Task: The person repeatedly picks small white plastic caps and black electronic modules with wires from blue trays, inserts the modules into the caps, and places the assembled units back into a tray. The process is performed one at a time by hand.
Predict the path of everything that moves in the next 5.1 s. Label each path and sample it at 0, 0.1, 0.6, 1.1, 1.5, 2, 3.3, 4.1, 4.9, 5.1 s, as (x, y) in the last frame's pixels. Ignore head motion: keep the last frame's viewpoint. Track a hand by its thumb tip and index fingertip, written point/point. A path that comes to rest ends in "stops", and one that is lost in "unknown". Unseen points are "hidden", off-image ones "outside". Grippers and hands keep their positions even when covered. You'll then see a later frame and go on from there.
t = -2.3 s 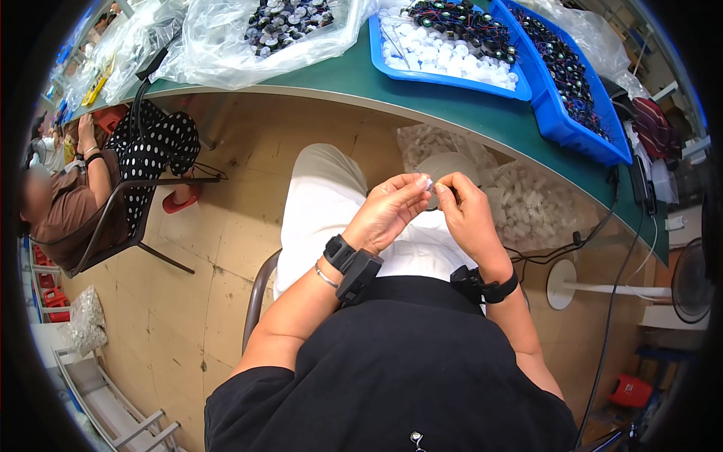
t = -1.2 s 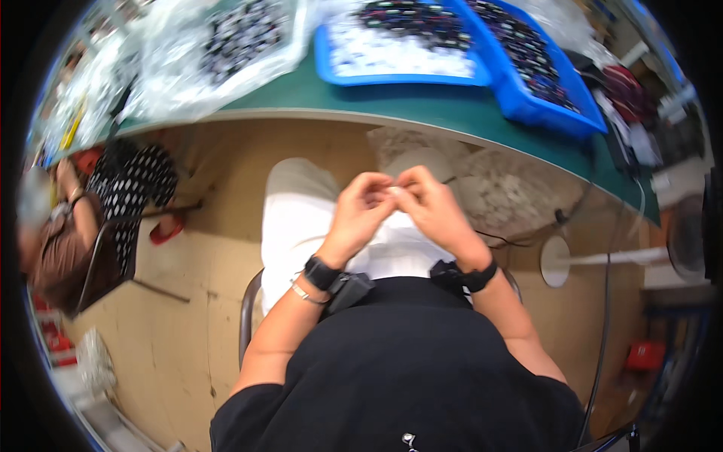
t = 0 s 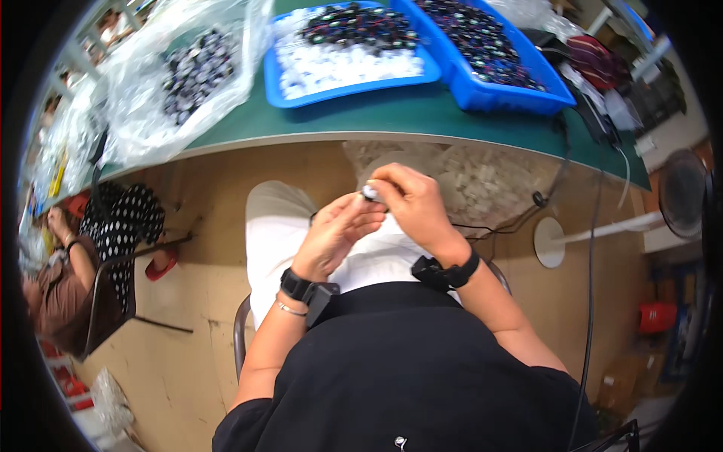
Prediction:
left hand: (358, 198)/(370, 194) (361, 199)/(371, 193) (370, 204)/(368, 185) (370, 205)/(368, 190) (372, 206)/(368, 191) (365, 198)/(369, 195) (177, 71)/(209, 60) (327, 75)/(330, 65) stops
right hand: (379, 184)/(378, 181) (381, 185)/(382, 182) (380, 180)/(377, 184) (380, 183)/(379, 186) (381, 185)/(377, 186) (376, 182)/(372, 186) (402, 136)/(407, 108) (371, 60)/(373, 56) (373, 57)/(371, 53) (375, 52)/(374, 50)

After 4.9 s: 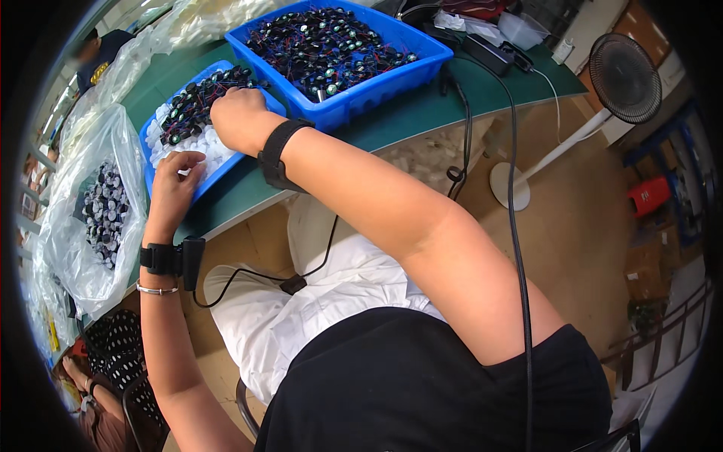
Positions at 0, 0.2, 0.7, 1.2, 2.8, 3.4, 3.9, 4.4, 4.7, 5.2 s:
black electronic module with wires: hidden hidden (224, 130) (264, 231) (312, 266) (316, 263) (317, 262) (318, 260) (319, 255) (313, 260)
left hand: (199, 168)/(197, 162) (199, 169)/(198, 160) (194, 157)/(191, 154) (236, 236)/(242, 216) (262, 273)/(275, 260) (265, 272)/(271, 262) (265, 273)/(272, 260) (266, 272)/(275, 261) stops
right hand: (229, 125)/(228, 120) (229, 120)/(228, 116) (205, 120)/(206, 129) (242, 220)/(224, 174) (290, 271)/(292, 270) (296, 270)/(297, 266) stops

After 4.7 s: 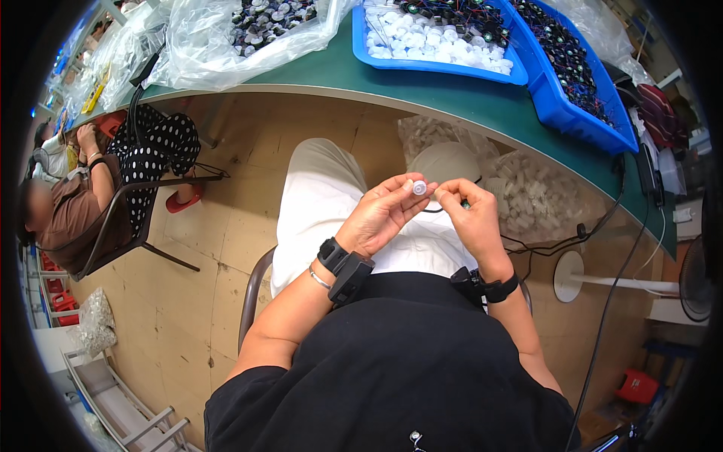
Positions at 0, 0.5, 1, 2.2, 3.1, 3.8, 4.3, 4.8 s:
black electronic module with wires: (464, 203) (455, 202) stops

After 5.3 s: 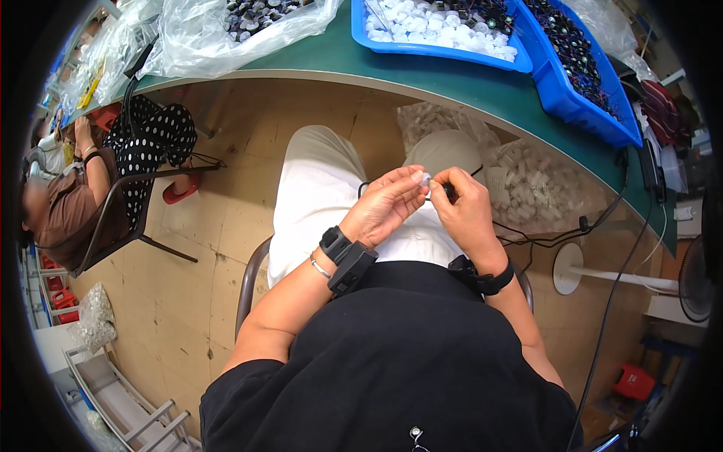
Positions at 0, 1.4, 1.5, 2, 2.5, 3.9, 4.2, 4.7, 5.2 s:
white plastic cap: (425, 179) (436, 186) (437, 183) (437, 179) (438, 178) (435, 170) (433, 168) (417, 125) hidden
black electronic module with wires: (450, 192) (430, 190) (430, 188) (430, 180) (432, 179) (431, 175) (431, 175) (415, 134) hidden
left hand: (415, 175)/(422, 170) (434, 197)/(432, 169) (431, 191)/(432, 177) (427, 178)/(435, 185) (431, 185)/(433, 179) (424, 169)/(435, 177) (419, 164)/(437, 179) (399, 115)/(423, 130) (404, 11)/(403, 5)
right hand: (436, 185)/(441, 186) (441, 174)/(441, 179) (443, 172)/(445, 175) (444, 171)/(449, 170) (443, 168)/(440, 174) (449, 164)/(437, 166) (425, 183)/(429, 164) (436, 152)/(443, 129) (451, 14)/(460, 11)

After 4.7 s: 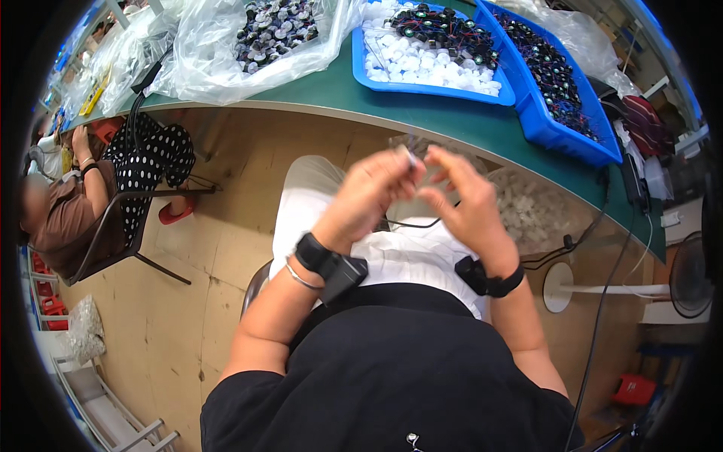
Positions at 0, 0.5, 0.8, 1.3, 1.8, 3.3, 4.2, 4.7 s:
white plastic cap: hidden hidden hidden hidden (410, 35) (402, 204) (403, 206) (410, 212)
left hand: (396, 149)/(417, 162) (401, 51)/(400, 44) (421, 72)/(423, 62) (423, 67)/(420, 57) (416, 36)/(411, 30) (391, 187)/(413, 198) (393, 189)/(413, 201) (403, 195)/(419, 205)
right hand: (428, 183)/(435, 161) (443, 51)/(451, 47) (447, 46)/(455, 48) (450, 41)/(453, 42) (467, 36)/(456, 39) (424, 213)/(429, 212) stops

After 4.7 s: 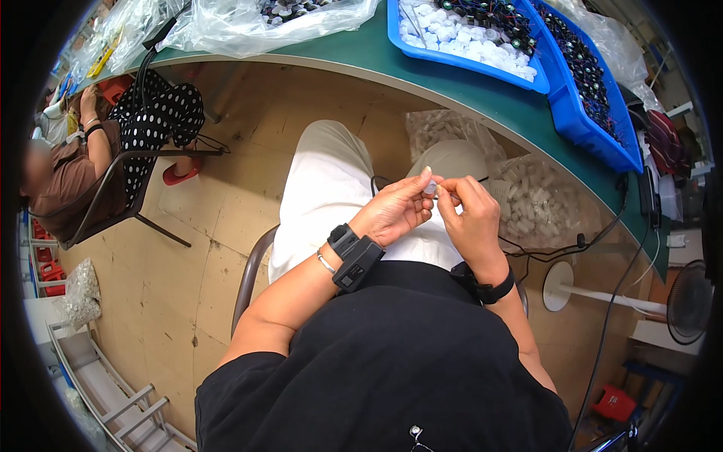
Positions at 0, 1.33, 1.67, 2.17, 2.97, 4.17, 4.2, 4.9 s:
black electronic module with wires: hidden (456, 201) (457, 198) (455, 198) (455, 195) (455, 185) stops
left hand: (426, 168)/(440, 181) (422, 171)/(439, 175) (424, 172)/(441, 178) (423, 171)/(441, 179) (425, 171)/(440, 178) (427, 174)/(439, 175) (427, 175)/(439, 175) (434, 182)/(443, 179)

